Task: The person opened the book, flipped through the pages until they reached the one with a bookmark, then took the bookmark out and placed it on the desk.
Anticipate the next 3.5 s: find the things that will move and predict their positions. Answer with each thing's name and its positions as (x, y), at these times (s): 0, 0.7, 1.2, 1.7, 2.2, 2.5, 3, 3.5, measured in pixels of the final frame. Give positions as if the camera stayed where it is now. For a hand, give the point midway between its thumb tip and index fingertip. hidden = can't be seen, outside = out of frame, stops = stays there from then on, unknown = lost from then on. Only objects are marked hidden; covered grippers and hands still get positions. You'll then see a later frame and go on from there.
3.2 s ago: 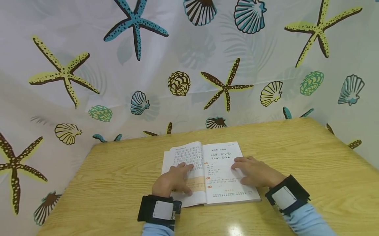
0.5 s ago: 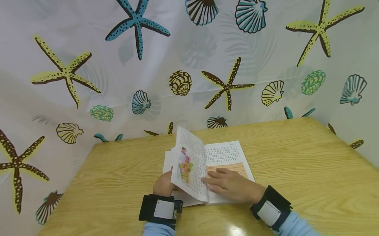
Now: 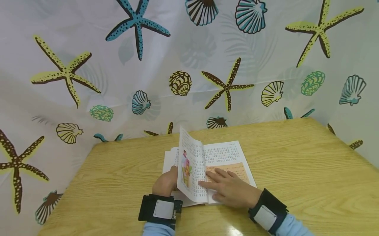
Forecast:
right hand: (206, 186) (206, 186) (206, 186) (206, 186) (229, 174) (235, 173) (241, 168) (242, 168)

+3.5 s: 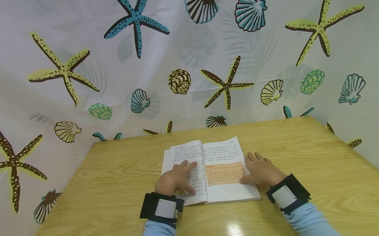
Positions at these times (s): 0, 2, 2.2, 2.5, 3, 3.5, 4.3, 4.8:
right hand: (241, 167) (211, 182) (207, 186) (207, 186) (207, 186) (207, 186) (207, 186) (216, 179)

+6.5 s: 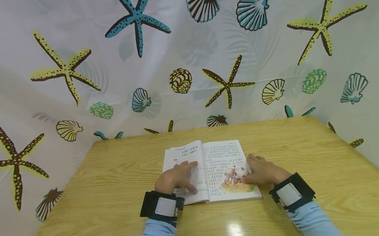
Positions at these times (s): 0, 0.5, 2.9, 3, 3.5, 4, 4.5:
right hand: (243, 166) (239, 163) (207, 188) stops

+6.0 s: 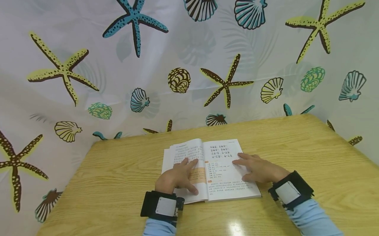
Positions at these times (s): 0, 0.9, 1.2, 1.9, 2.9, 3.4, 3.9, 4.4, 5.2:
right hand: (237, 168) (243, 165) (243, 165) (238, 159) (214, 174) (209, 181) stops

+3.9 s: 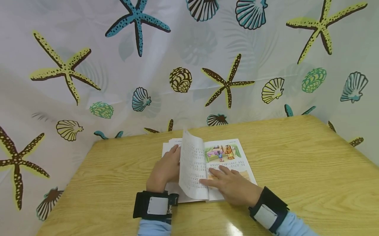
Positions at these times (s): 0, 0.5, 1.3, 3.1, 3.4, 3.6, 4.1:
right hand: (211, 181) (211, 180) (212, 179) (242, 163) (243, 163) (242, 163) (237, 158)

